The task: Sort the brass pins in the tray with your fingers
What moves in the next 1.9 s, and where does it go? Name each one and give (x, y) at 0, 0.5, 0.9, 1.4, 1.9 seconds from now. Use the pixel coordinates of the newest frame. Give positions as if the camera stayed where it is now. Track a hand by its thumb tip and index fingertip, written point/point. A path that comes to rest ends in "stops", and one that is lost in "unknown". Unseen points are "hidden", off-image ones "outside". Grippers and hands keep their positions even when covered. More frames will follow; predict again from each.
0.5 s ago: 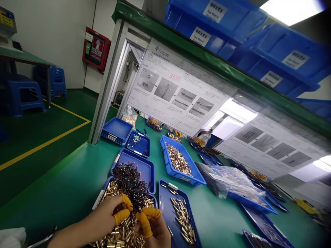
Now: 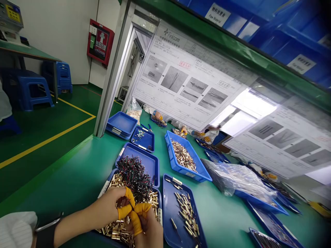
brass pin: hidden hidden (150, 204) (142, 206) (139, 204)
small dark wired component: hidden hidden (136, 211) (138, 206) (136, 201)
left hand: (131, 208)/(133, 209) (129, 208)/(129, 209) (129, 209)/(131, 211) (109, 211)/(118, 222) (129, 201)/(135, 199)
right hand: (132, 210)/(132, 212) (133, 211)/(130, 212) (139, 210)/(137, 208) (136, 211)/(138, 213) (139, 210)/(136, 206)

